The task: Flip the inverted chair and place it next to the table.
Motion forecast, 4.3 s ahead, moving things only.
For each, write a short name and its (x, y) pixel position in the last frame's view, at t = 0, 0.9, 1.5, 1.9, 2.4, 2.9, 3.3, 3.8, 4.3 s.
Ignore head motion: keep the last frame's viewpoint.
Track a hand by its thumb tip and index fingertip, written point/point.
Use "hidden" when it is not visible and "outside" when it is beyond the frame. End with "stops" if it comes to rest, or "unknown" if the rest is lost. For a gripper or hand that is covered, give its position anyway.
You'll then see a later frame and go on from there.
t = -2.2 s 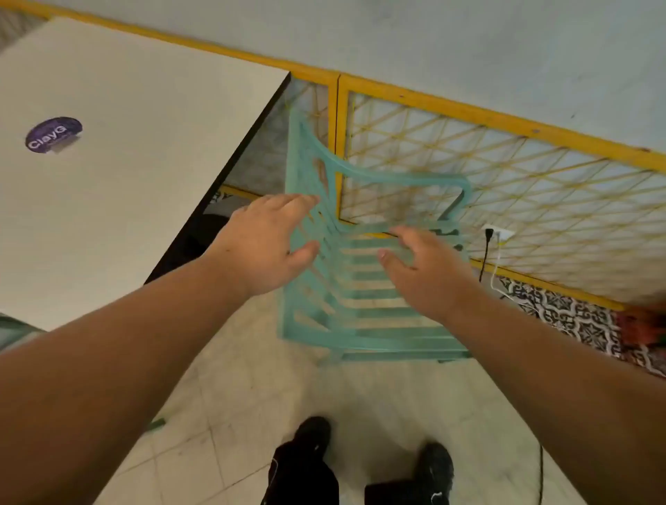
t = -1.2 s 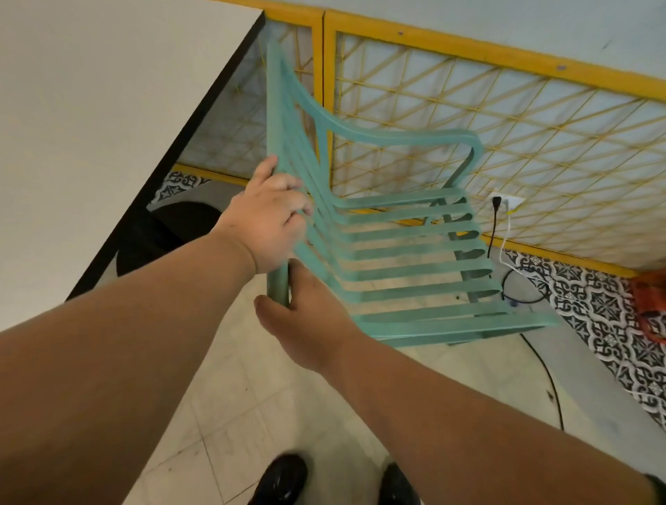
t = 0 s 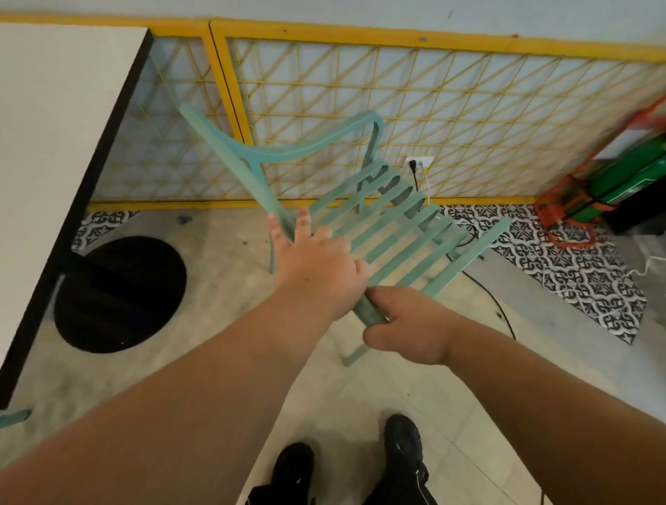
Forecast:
mint green slatted armchair: (359, 229) (372, 230) (371, 235) (358, 235) (347, 238) (351, 236) (347, 236) (348, 235) (337, 237)
left hand: (352, 254)/(338, 258) (296, 198)/(276, 215) (294, 198)/(276, 222) (288, 222)/(273, 251) (293, 231)/(277, 260) (304, 236)/(291, 268) (315, 245)/(305, 277) (334, 243)/(309, 279) (268, 235)/(230, 256)
right hand: (362, 333)/(366, 321) (336, 265)/(353, 284) (340, 272)/(359, 295) (357, 289)/(383, 306) (365, 295)/(397, 311) (384, 279)/(421, 301) (402, 278)/(441, 293) (404, 274)/(437, 286) (399, 276)/(430, 287)

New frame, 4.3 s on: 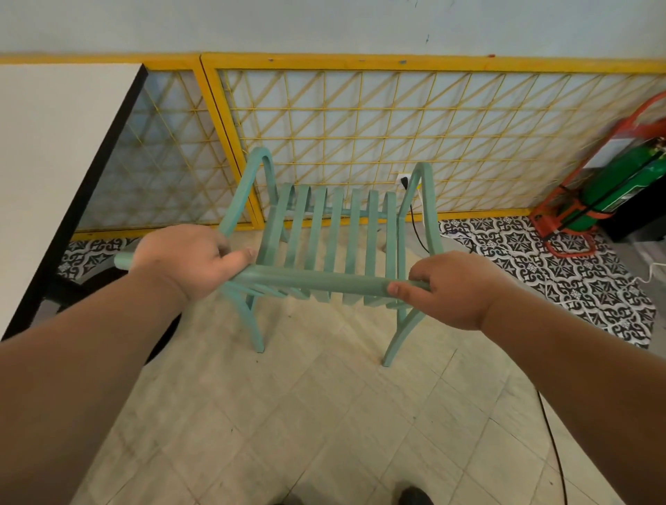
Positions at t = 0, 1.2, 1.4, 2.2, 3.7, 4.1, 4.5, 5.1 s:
mint green slatted armchair: (328, 250) (328, 242) (334, 243) (354, 251) (344, 276) (366, 282) (378, 294) (377, 298)
left hand: (255, 247)/(219, 271) (256, 251)/(217, 280) (270, 260)/(235, 290) (370, 274)/(350, 305) (306, 332)/(310, 333) (358, 357)/(356, 362) (400, 380)/(401, 373) (413, 346)/(379, 324)
right hand: (388, 285)/(423, 298) (283, 274)/(326, 290) (301, 281)/(344, 296) (423, 259)/(446, 282) (375, 293)/(413, 318) (432, 304)/(456, 319) (473, 310)/(495, 323) (485, 283)/(493, 258)

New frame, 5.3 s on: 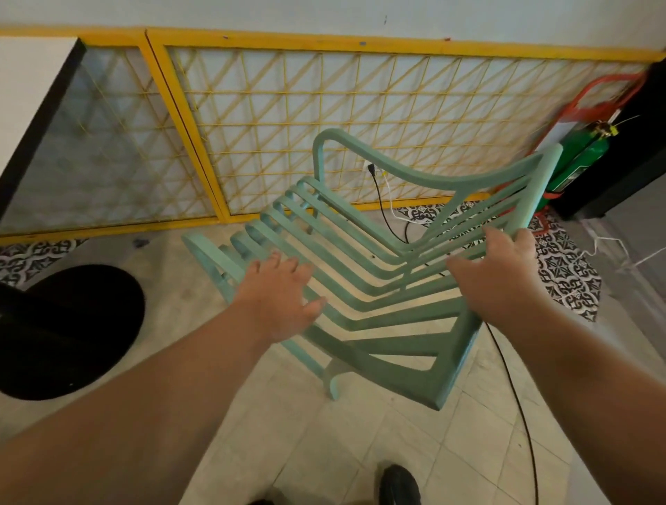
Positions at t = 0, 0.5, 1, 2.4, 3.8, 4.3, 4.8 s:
mint green slatted armchair: (349, 269) (361, 268) (359, 271) (322, 245) (307, 241) (309, 237) (302, 244)
left hand: (325, 294)/(312, 259) (314, 309)/(299, 310) (315, 309)/(304, 308) (323, 315)/(301, 309) (301, 303)/(261, 300) (305, 297)/(271, 297) (264, 297)/(241, 268)
right hand: (454, 255)/(480, 231) (467, 261)/(475, 240) (466, 251)/(468, 234) (427, 189)/(421, 165) (425, 260)/(439, 209) (429, 250)/(441, 201) (416, 225)/(433, 186)

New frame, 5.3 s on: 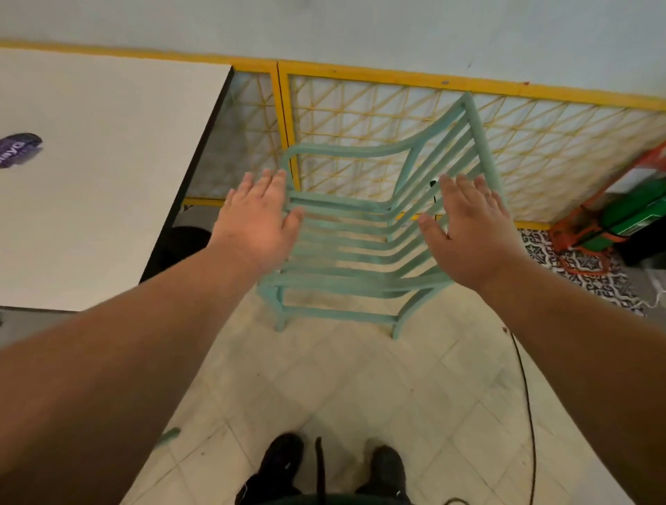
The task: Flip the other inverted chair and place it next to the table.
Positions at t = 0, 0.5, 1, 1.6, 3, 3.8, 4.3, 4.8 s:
left hand: (298, 205)/(279, 169) (186, 359)/(146, 329) outside outside outside outside outside outside
right hand: (424, 212)/(448, 173) (301, 317)/(311, 266) outside/(15, 431) outside outside outside outside outside

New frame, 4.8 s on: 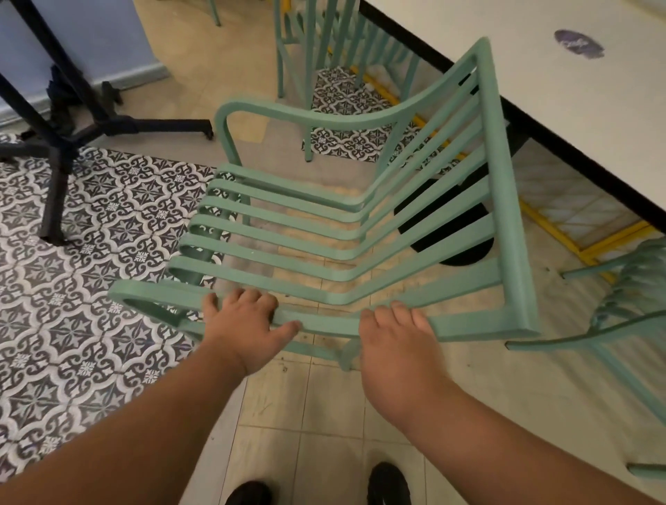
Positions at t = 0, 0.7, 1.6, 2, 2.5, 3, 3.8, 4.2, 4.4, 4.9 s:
mint green slatted armchair: (325, 248) (340, 248) (345, 251) (352, 257) (343, 254) (337, 247) (344, 246) (328, 241) (330, 232) (329, 219)
left hand: (299, 315)/(278, 311) (392, 301)/(391, 335) (373, 318)/(357, 338) (355, 325)/(332, 339) (307, 320)/(288, 331) (500, 291)/(464, 248) (432, 306)/(433, 231) (398, 304)/(410, 243) (391, 292)/(400, 241) (335, 275)/(329, 259)
right hand: (366, 342)/(364, 297) (487, 206)/(480, 196) (502, 215)/(491, 186) (487, 243)/(471, 234) (426, 267)/(416, 263) (468, 281)/(454, 192) (463, 226)/(468, 206) (444, 255)/(467, 230) (424, 263)/(463, 242) (371, 259)/(438, 251)

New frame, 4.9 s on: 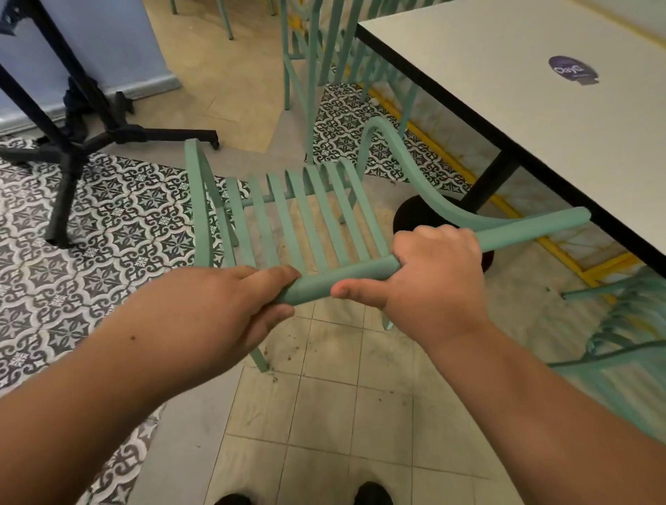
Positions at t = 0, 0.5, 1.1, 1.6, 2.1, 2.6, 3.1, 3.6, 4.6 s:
mint green slatted armchair: (307, 239) (298, 231) (320, 223) (322, 243) (328, 253) (351, 249) (348, 245) (347, 242) (323, 258)
left hand: (293, 303)/(294, 283) (316, 280)/(300, 271) (351, 272)/(333, 277) (327, 291)/(308, 292) (298, 299)/(272, 296) (287, 275)/(257, 264) (294, 217)/(246, 171) (268, 237)/(246, 268) (198, 186)/(174, 212)
right hand: (331, 287)/(404, 279) (358, 272)/(389, 248) (418, 261)/(461, 264) (394, 298)/(466, 306) (367, 317)/(444, 337) (357, 299)/(428, 339) (394, 301)/(413, 292) (452, 317)/(447, 352) (303, 325)/(307, 356)

